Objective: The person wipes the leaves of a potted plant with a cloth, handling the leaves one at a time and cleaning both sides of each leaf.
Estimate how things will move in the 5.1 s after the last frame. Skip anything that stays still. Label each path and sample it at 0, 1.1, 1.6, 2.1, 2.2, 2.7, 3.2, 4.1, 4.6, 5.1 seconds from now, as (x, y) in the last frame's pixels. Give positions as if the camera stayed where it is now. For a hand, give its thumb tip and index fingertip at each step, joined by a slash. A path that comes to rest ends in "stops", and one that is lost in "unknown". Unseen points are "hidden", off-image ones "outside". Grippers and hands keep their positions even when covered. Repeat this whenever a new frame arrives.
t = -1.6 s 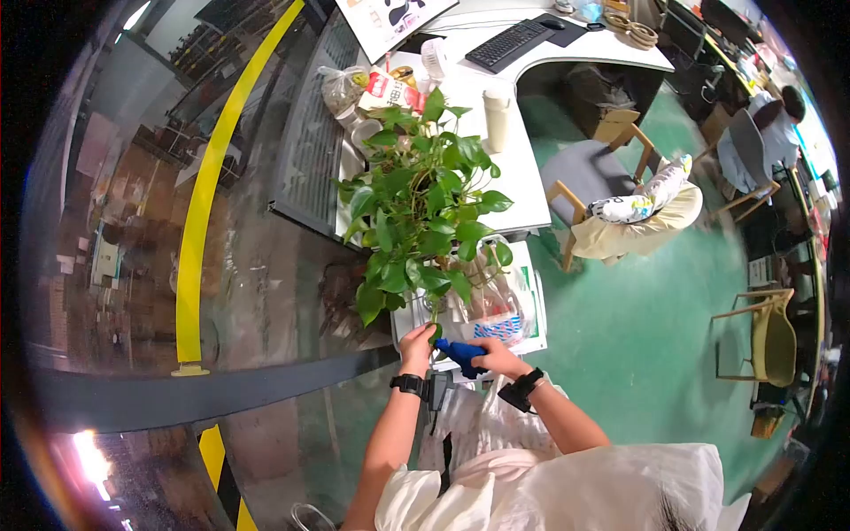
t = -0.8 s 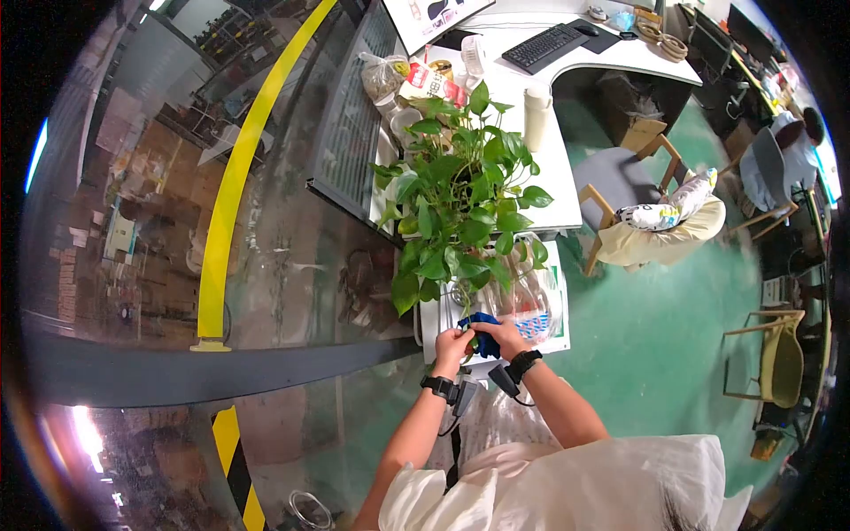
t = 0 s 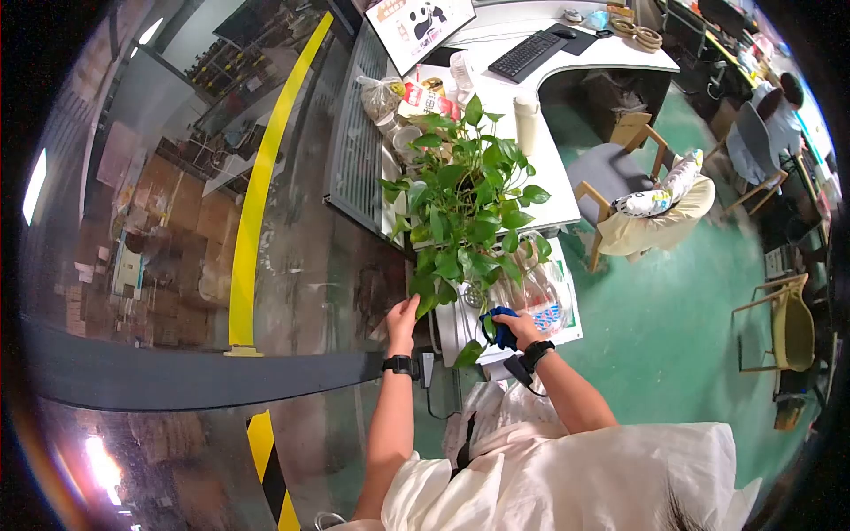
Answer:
blue cloth: (502, 328) (449, 299) (439, 300) (446, 312) (448, 313) (462, 335) (449, 302) (470, 318) (471, 312) (467, 309)
left hand: (417, 296)/(418, 302) (435, 302)/(440, 295) (422, 294)/(439, 292) (433, 291)/(454, 291) (434, 289)/(459, 291) (451, 296)/(459, 294) (452, 315)/(456, 300) (451, 314)/(454, 311) (461, 308)/(450, 287) unknown
right hand: (495, 317)/(497, 320) (447, 309)/(450, 288) (444, 320)/(441, 293) (455, 337)/(444, 314) (458, 340)/(447, 317) (471, 350)/(463, 334) (456, 321)/(452, 294) (468, 293)/(457, 298) (464, 299)/(460, 297) (465, 299)/(455, 299)

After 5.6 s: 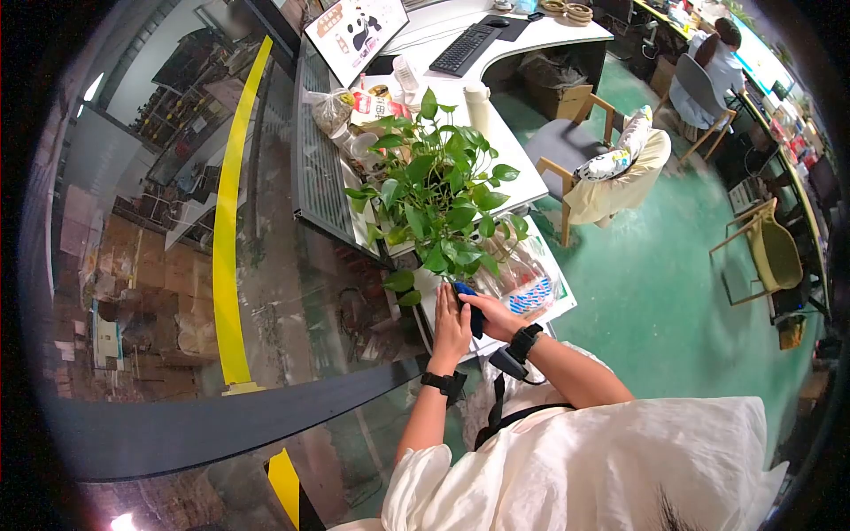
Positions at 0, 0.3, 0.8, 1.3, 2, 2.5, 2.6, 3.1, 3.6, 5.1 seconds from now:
blue cloth: (470, 307) (475, 325) (476, 320) (487, 316) (471, 318) (459, 309) (459, 311) (462, 321) (477, 340) (474, 305)
left hand: (466, 305)/(448, 285) (461, 304)/(447, 286) (453, 308)/(453, 288) (411, 299)/(398, 290) (443, 315)/(445, 312) (441, 309)/(449, 310) (445, 307)/(454, 307) (455, 308)/(457, 310) (444, 311)/(445, 302) (480, 320)/(465, 297)
right hand: (462, 294)/(454, 297) (466, 303)/(460, 310) (466, 308)/(464, 310) (483, 303)/(481, 304) (467, 320)/(468, 312) (466, 329)/(458, 302) (469, 332)/(459, 305) (478, 341)/(462, 322) (477, 341)/(471, 331) (468, 303)/(465, 302)

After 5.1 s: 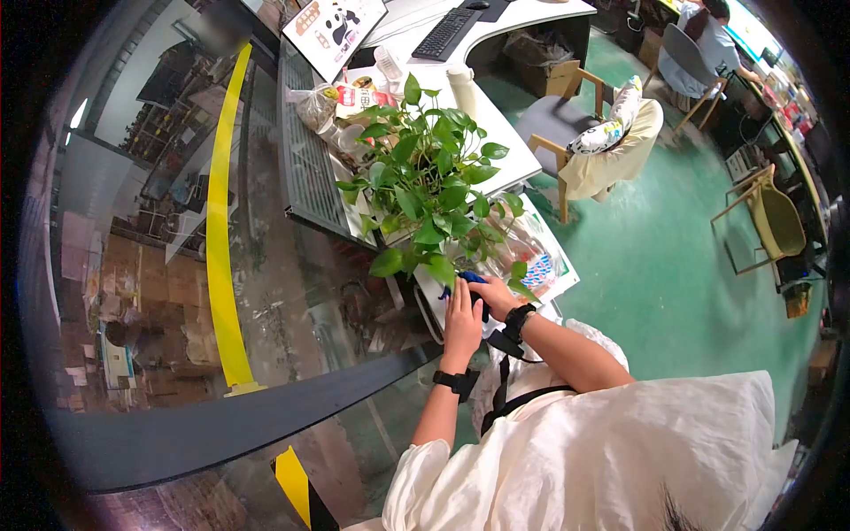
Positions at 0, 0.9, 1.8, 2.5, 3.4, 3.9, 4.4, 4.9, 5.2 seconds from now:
blue cloth: (473, 287) (473, 312) (473, 316) (481, 310) (457, 289) (448, 273) (455, 297) (459, 317) (483, 321)
left hand: (480, 301)/(463, 280) (456, 290)/(457, 282) (448, 310)/(449, 298) (401, 259)/(379, 248) (438, 295)/(435, 286) (437, 289)/(438, 280) (427, 284)/(440, 275) (436, 285)/(445, 287) (436, 287)/(439, 284)
right hand: (467, 286)/(464, 285) (469, 302)/(462, 302) (461, 295)/(452, 294) (471, 297)/(467, 298) (455, 297)/(454, 279) (439, 286)/(440, 270) (446, 297)/(441, 282) (459, 326)/(447, 313) (480, 312)/(472, 310)

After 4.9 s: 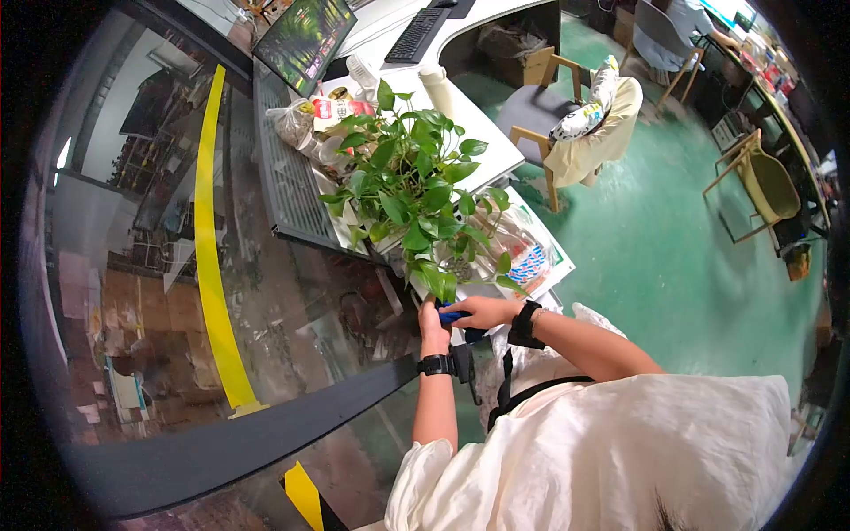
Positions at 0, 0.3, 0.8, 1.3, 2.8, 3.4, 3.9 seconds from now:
blue cloth: (454, 317) (479, 319) (463, 300) (465, 301) (467, 303) (467, 310) (483, 294)
left hand: (429, 288)/(438, 289) (429, 289)/(432, 286) (448, 301)/(449, 302) (452, 297)/(450, 304) (450, 284)/(450, 273) (442, 286)/(444, 286) (446, 292)/(442, 295)
right hand: (455, 327)/(443, 315) (475, 310)/(467, 309) (448, 278)/(448, 283) (456, 275)/(453, 280) (456, 284)/(450, 284) (457, 297)/(453, 299) (480, 280)/(476, 285)

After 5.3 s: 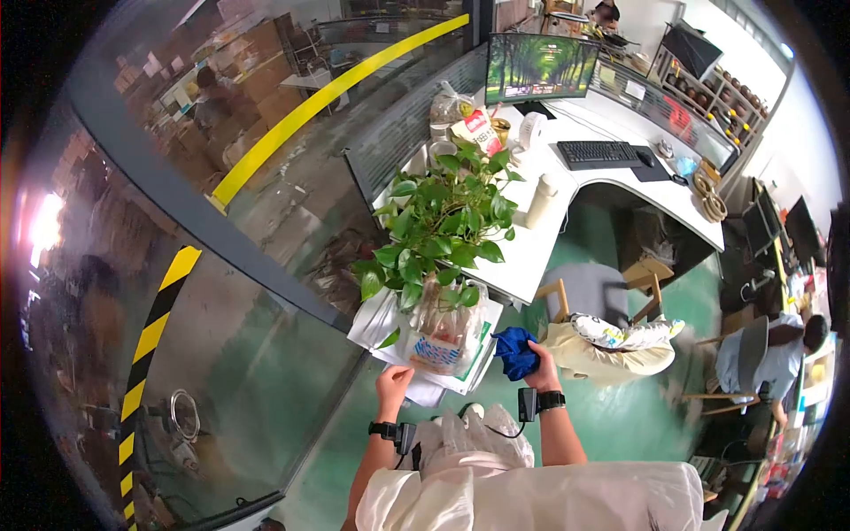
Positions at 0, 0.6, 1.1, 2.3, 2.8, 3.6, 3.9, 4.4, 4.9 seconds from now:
blue cloth: (515, 352) (506, 341) (501, 301) (522, 273) (520, 268) (477, 282) (449, 285) (459, 294) (506, 277)
left hand: (411, 371)/(408, 370) (402, 354)/(402, 352) (419, 304)/(425, 304) (454, 285)/(459, 281) (450, 286)/(453, 286) (455, 296)/(452, 293) (446, 299)/(449, 294) (443, 302)/(450, 297) (431, 271)/(438, 276)
right hand: (530, 342)/(519, 339) (522, 330)/(509, 327) (511, 288)/(500, 289) (528, 258)/(514, 263) (525, 256)/(515, 258) (477, 284)/(473, 280) (462, 300)/(449, 287) (472, 305)/(460, 296) (516, 269)/(507, 268)

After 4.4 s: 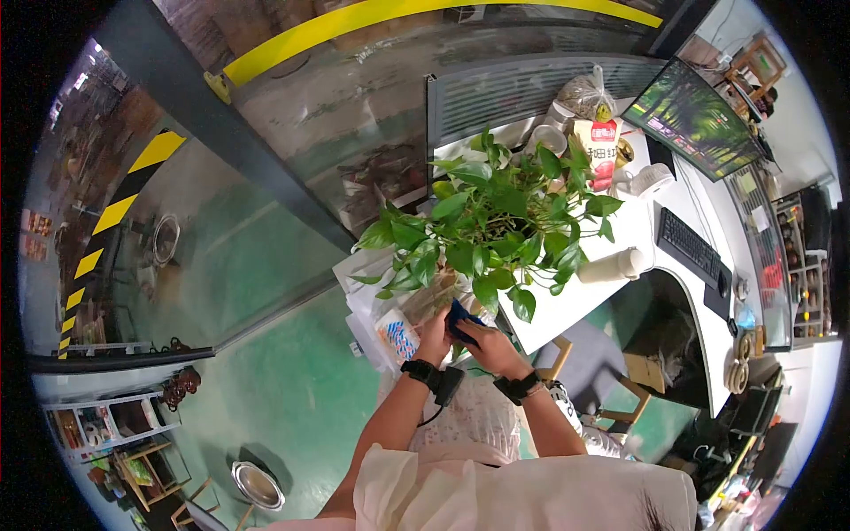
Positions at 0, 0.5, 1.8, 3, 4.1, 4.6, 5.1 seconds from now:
blue cloth: (461, 323) (518, 347) (521, 306) (482, 269) (501, 313) (488, 296) (487, 297)
left hand: (444, 305)/(454, 304) (444, 288)/(450, 294) (481, 273)/(478, 284) (465, 276)/(467, 263) (464, 266)/(461, 278) (466, 268)/(459, 273) (469, 264)/(458, 269)
right hand: (466, 344)/(461, 325) (534, 349)/(528, 337) (532, 299)/(524, 290) (479, 289)/(485, 263) (511, 310)/(504, 303) (502, 284)/(493, 278) (495, 286)/(487, 276)

